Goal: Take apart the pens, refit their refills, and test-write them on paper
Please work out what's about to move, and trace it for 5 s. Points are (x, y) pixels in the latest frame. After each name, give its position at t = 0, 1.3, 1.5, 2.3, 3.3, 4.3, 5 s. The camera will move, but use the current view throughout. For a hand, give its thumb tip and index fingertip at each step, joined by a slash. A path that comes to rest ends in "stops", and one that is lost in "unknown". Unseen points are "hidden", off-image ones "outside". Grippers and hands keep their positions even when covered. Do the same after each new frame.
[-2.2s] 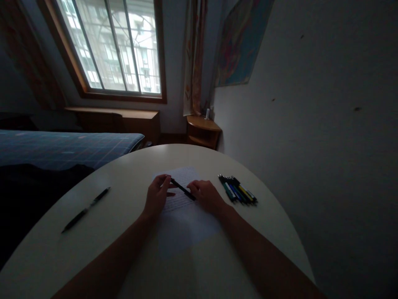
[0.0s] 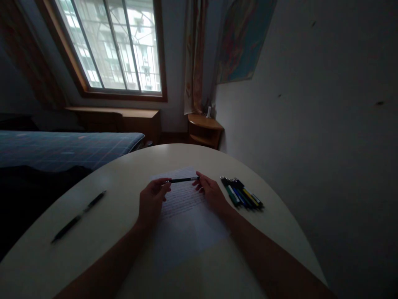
black click pen: (182, 180) (183, 181) (182, 180) (178, 180) (172, 182) stops
right hand: (200, 176)/(194, 172) (200, 177)/(194, 173) (200, 177)/(193, 172) (195, 182)/(188, 180) (189, 188)/(186, 188) (196, 179)/(195, 181) (193, 183)/(189, 181)

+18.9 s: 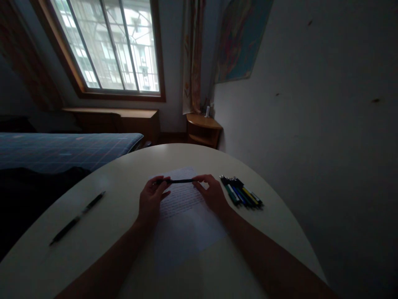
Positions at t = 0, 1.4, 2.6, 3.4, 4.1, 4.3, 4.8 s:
black click pen: (175, 181) (166, 194) (160, 192) stops
left hand: (168, 181)/(163, 178) (180, 193)/(185, 187) (169, 195)/(181, 185) (168, 193)/(179, 184) (169, 194)/(180, 185) stops
right hand: (194, 183)/(193, 179) (187, 190)/(186, 189) (192, 185)/(191, 184) (195, 190)/(196, 190) (194, 192)/(196, 190) (194, 191)/(197, 190) (190, 191)/(190, 184)

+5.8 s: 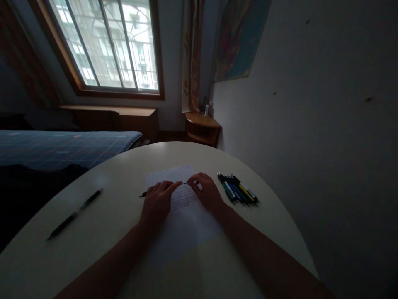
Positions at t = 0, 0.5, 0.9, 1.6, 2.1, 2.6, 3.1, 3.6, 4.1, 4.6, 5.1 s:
left hand: (168, 192)/(181, 183) (168, 193)/(183, 183) (167, 192)/(180, 182) (163, 189)/(173, 179) (162, 187)/(171, 179) (163, 188)/(172, 179) (164, 189)/(173, 180) (164, 188)/(173, 180) (167, 185)/(169, 178) (170, 188)/(174, 185) (173, 191)/(179, 190)
right hand: (188, 183)/(187, 183) (189, 183)/(188, 184) (191, 181)/(190, 182) (198, 175)/(197, 176) (197, 177)/(196, 178) (193, 185)/(194, 185) (193, 189)/(194, 190) (193, 189)/(194, 190) (193, 187)/(195, 188) (185, 190)/(185, 189) (181, 196)/(181, 192)

